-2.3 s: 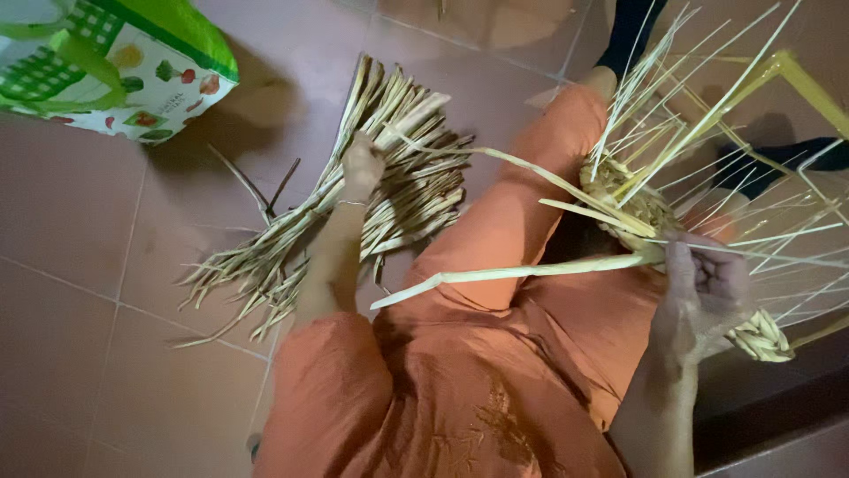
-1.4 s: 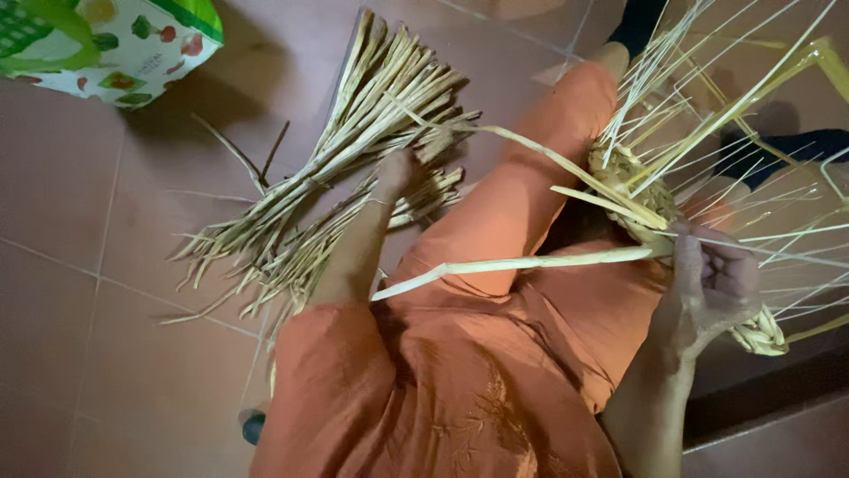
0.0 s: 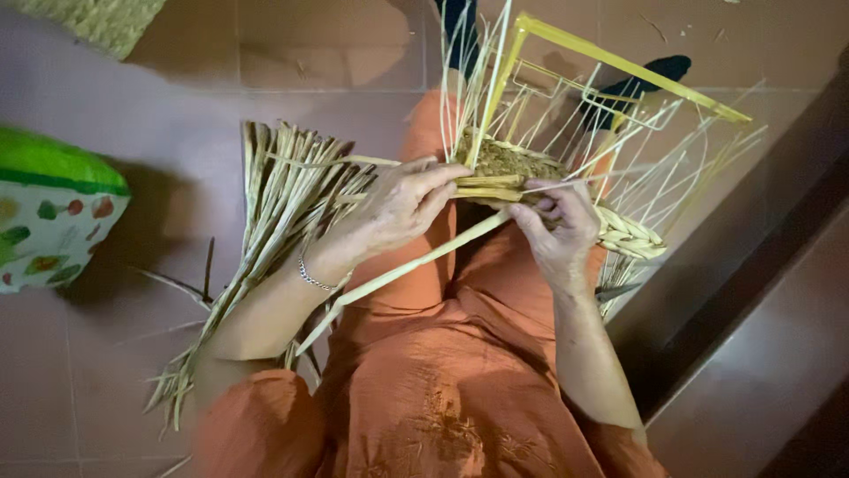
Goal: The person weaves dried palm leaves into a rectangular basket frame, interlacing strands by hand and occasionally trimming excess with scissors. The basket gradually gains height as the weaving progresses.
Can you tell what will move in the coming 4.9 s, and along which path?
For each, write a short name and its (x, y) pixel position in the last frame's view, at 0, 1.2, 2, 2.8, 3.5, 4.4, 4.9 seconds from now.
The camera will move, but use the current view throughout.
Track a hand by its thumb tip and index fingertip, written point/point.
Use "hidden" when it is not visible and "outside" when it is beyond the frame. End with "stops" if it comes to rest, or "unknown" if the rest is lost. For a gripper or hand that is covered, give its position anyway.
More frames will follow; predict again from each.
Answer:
partly woven basket with yellow wire frame: (577, 153) (586, 146) (576, 144) (576, 146) (566, 148) (553, 141) (543, 139)
long dried palm leaf strand: (411, 263) (413, 259) (370, 184) (517, 89) (402, 78) (364, 159) (346, 141)
left hand: (453, 187)/(468, 171) (503, 193)/(499, 182) (455, 194)/(466, 178) (461, 167)/(455, 175) (497, 160)/(491, 116) (416, 170)/(411, 170) (401, 203)/(400, 187)
right hand: (513, 206)/(531, 183) (518, 209)/(527, 212) (508, 171)/(496, 156) (512, 179)/(509, 175) (478, 173)/(486, 178) (481, 165)/(487, 165) (467, 165)/(460, 162)

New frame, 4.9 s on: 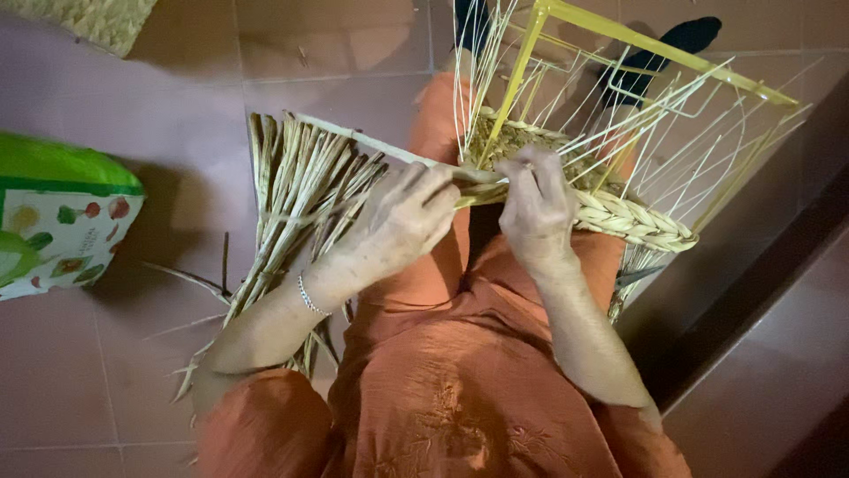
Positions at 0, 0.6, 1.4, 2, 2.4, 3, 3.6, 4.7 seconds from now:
long dried palm leaf strand: (391, 150) (348, 130) (464, 70) (472, 41) (461, 76) (479, 25) (478, 31) hidden
left hand: (450, 212)/(451, 197) (453, 168)/(467, 159) (456, 189)/(453, 181) (469, 139)/(480, 109) (471, 150)/(480, 142) (474, 158)/(476, 158) (456, 154)/(468, 128) (426, 129)/(445, 149)
right hand: (515, 168)/(509, 166) (500, 186)/(496, 168) (510, 162)/(520, 140) (475, 175)/(484, 159) (472, 179)/(481, 176) (494, 171)/(507, 144) (551, 133)/(554, 122) (550, 232)/(564, 226)

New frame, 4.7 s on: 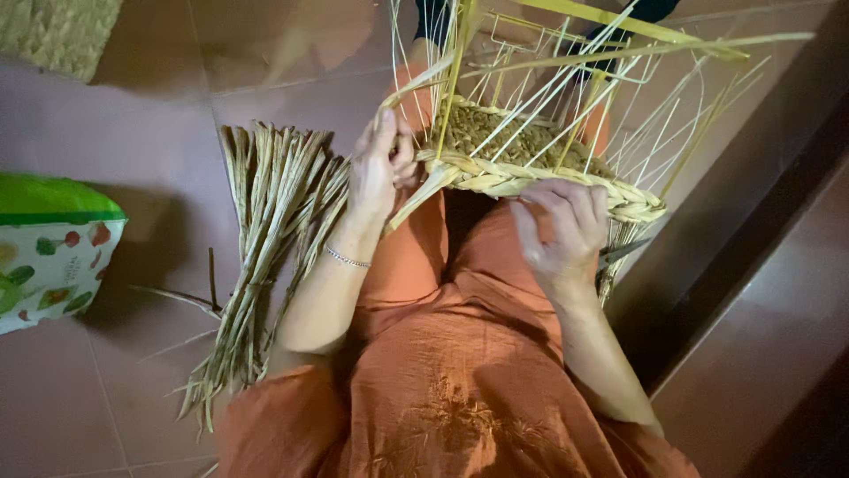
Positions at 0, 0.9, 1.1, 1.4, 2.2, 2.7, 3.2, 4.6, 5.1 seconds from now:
partly woven basket with yellow wire frame: (557, 119) (539, 109) (529, 115) (542, 125) (521, 93) (449, 55) (440, 47) (493, 72) (525, 82)
left hand: (384, 112)/(408, 131) (355, 132)/(360, 132) (304, 131)/(339, 137) (237, 154)/(264, 163) (353, 194)/(370, 195) (240, 194)/(230, 191) (274, 183)/(276, 179) (384, 106)/(383, 108) (387, 125)/(393, 113)
right hand: (520, 204)/(532, 196) (498, 187)/(513, 165) (636, 190)/(658, 183) (645, 212)/(645, 202) (462, 132)/(460, 115) (426, 106)/(431, 88) (412, 101)/(419, 82) (421, 108)/(428, 86) (408, 140)/(405, 113)

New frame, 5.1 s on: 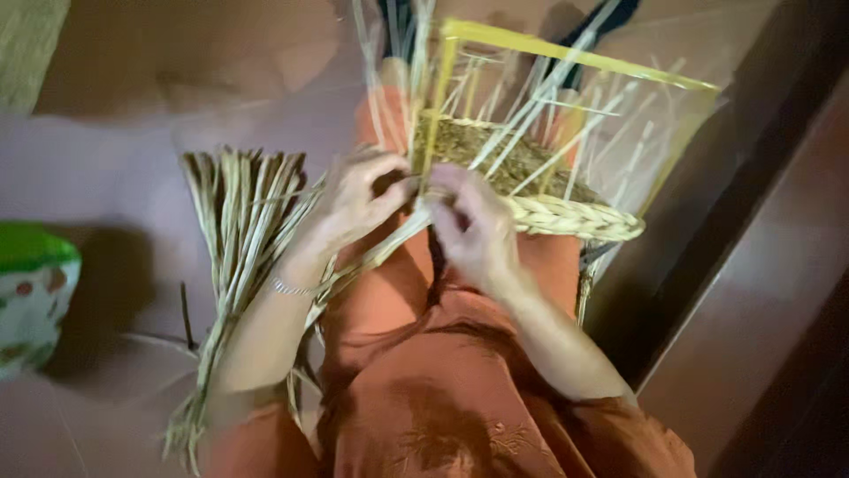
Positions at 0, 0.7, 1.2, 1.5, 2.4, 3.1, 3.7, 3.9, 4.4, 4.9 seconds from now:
partly woven basket with yellow wire frame: (537, 146) (487, 128) (419, 121) (424, 121) (460, 121) (561, 122) (569, 102) (566, 98) (570, 90) (569, 86)
left hand: (406, 185)/(409, 171) (406, 165)/(401, 162) (315, 164)/(314, 159) (329, 159)/(331, 158) (363, 162)/(366, 155) (412, 158)/(412, 148) (432, 141)/(430, 140) (424, 136)/(422, 133) (432, 151)/(434, 143) (429, 208)/(401, 197)
right hand: (431, 202)/(429, 180) outside outside outside (564, 173)/(563, 163) (514, 185)/(509, 168) (471, 145)/(465, 131) (469, 143)/(466, 114) (471, 134)/(466, 114) (463, 142)/(460, 92)

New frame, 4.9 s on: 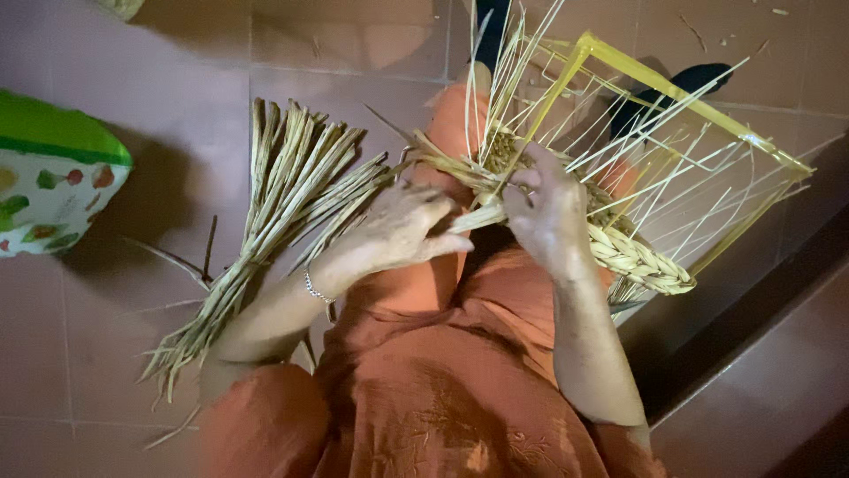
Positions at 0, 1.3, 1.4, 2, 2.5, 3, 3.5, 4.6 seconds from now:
partly woven basket with yellow wire frame: (624, 173) (597, 53) (596, 46) (547, 160) (571, 168) stops
left hand: (468, 237)/(446, 219) (444, 172)/(441, 141) (413, 116)/(391, 82) (419, 129)/(407, 119) (575, 248)/(581, 244) (627, 232)/(628, 219) (606, 231)/(607, 229) (608, 235)/(620, 227)
right hand: (516, 190)/(527, 146) (710, 101)/(714, 76) (766, 137)/(771, 100) (648, 238)/(670, 217) (649, 242)/(656, 226) (640, 238)/(644, 229) (637, 237)/(651, 234) (653, 236)/(649, 242)

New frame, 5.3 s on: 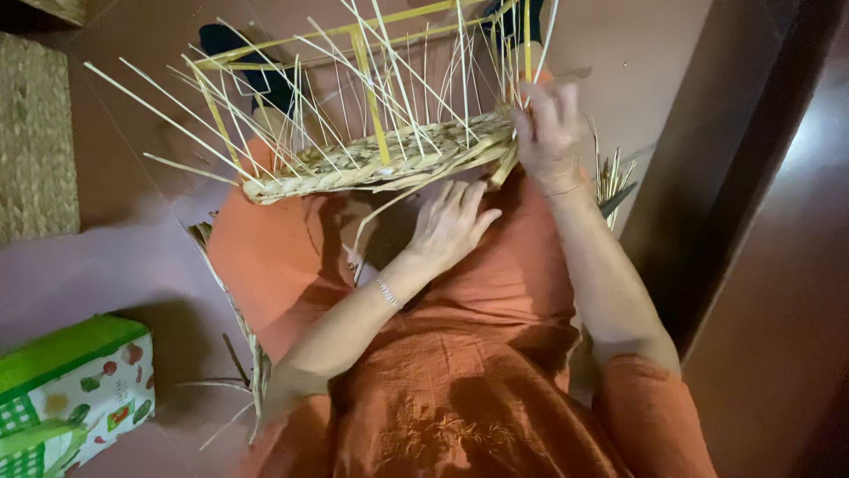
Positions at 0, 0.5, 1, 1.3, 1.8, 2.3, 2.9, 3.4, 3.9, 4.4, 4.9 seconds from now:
left hand: (492, 212)/(477, 184) (471, 202)/(463, 189) (490, 216)/(482, 209) (439, 172)/(417, 171) (437, 162)/(430, 134) (459, 180)/(458, 180) (490, 160)/(483, 163) (473, 136)/(477, 124) (465, 184)/(473, 145) (447, 121)/(457, 119) (494, 154)/(503, 154)
right hand: (523, 113)/(529, 92) (519, 113)/(508, 111) (514, 115)/(508, 114) (509, 124)/(500, 114) (508, 152)/(497, 134) (510, 153)/(503, 130) (514, 158)/(503, 134) (510, 145)/(507, 133) (510, 136)/(517, 141) (505, 139)/(503, 138) (500, 136)/(493, 131)

